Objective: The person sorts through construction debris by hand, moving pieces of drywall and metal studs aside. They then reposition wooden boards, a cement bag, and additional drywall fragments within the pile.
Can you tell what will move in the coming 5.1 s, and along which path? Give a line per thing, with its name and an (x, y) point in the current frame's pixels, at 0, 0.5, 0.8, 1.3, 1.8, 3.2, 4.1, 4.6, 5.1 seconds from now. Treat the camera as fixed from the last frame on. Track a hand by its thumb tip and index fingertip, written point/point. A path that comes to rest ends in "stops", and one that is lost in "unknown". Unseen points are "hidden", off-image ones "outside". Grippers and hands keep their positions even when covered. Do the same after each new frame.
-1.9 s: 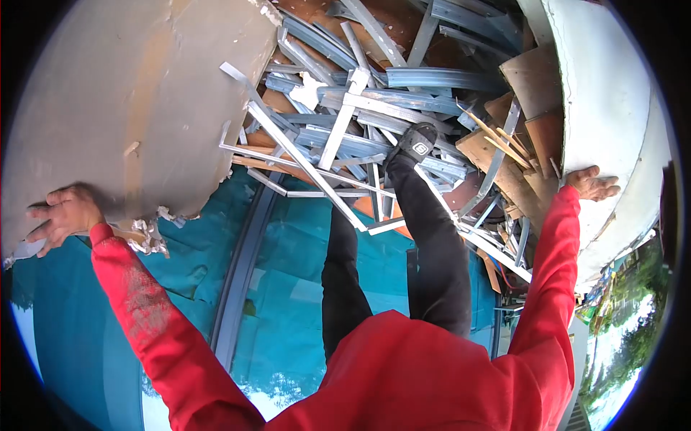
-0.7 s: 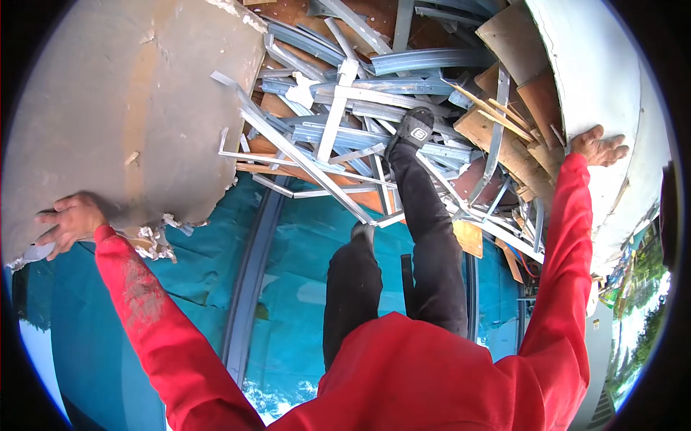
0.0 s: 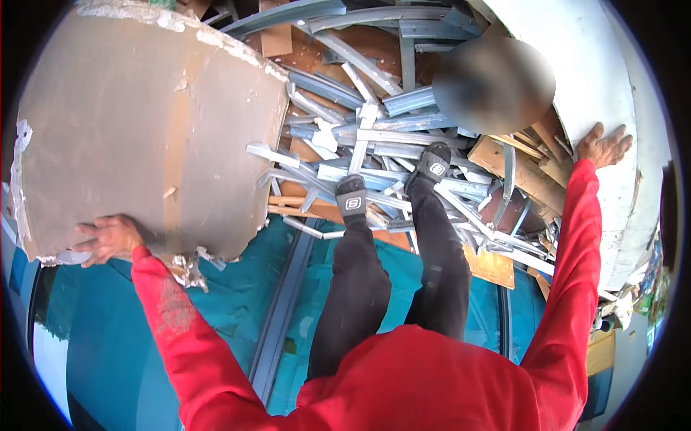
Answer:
left hand: (95, 214)/(76, 222) (96, 216)/(77, 224) (93, 217)/(75, 224) (92, 218)/(77, 246) (86, 249)/(82, 276) (67, 229)/(62, 254) (111, 190)/(90, 197) (200, 146)/(189, 124) (261, 123)/(266, 108)

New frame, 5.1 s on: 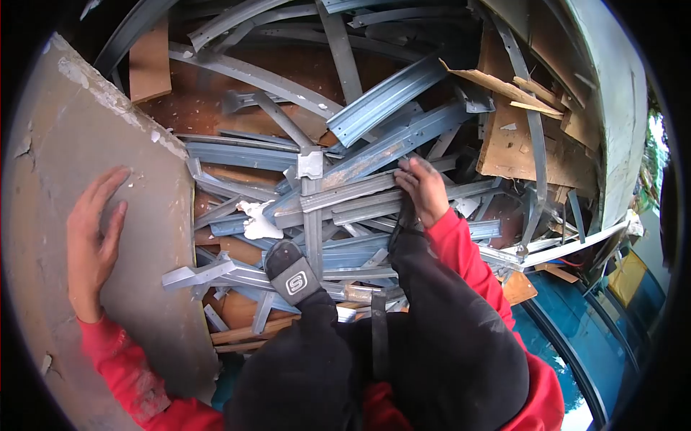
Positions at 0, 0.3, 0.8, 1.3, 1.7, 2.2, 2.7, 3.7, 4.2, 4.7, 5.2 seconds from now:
left hand: (115, 208)/(118, 174) (119, 203)/(124, 170) (129, 167)/(137, 137) (195, 70)/(204, 45) outside outside outside (256, 2)/outside (254, 12)/outside unknown
right hand: (413, 158)/(405, 158) (409, 153)/(415, 148) unknown

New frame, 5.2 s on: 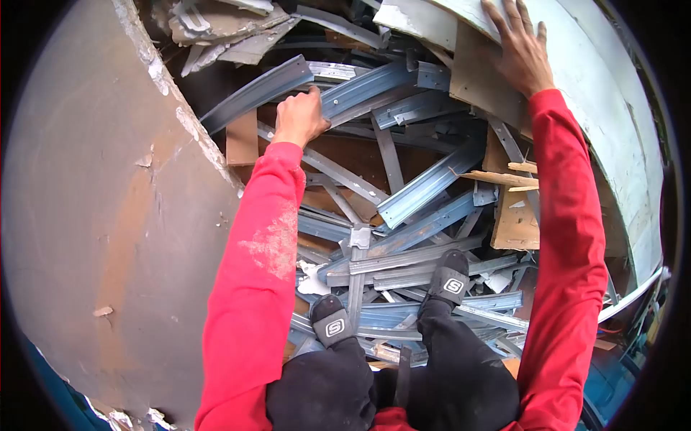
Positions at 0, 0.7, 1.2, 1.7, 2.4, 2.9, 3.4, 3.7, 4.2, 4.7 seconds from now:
large white and cream board: (588, 75) (588, 75) (609, 91) (623, 158) (591, 208) (562, 236) (551, 231) (562, 251) (575, 265) (580, 256)
left hand: (320, 119)/(310, 102) (322, 125)/(310, 106) (320, 121)/(311, 94) (320, 44)/(360, 53) (340, 242)/(333, 208) (324, 262)/(311, 237) (338, 282)/(333, 257) (329, 279)/(321, 256) (353, 264)/(345, 242) (351, 260)/(341, 240)
right hand: (498, 45)/outside (526, 37)/outside (499, 32)/(480, 1) (497, 123)/(492, 82) (441, 278)/(442, 256) (457, 274)/(499, 230) (491, 120)/(508, 103) (541, 154)/(556, 152) (552, 168)/(566, 162) (587, 146)/(586, 147)

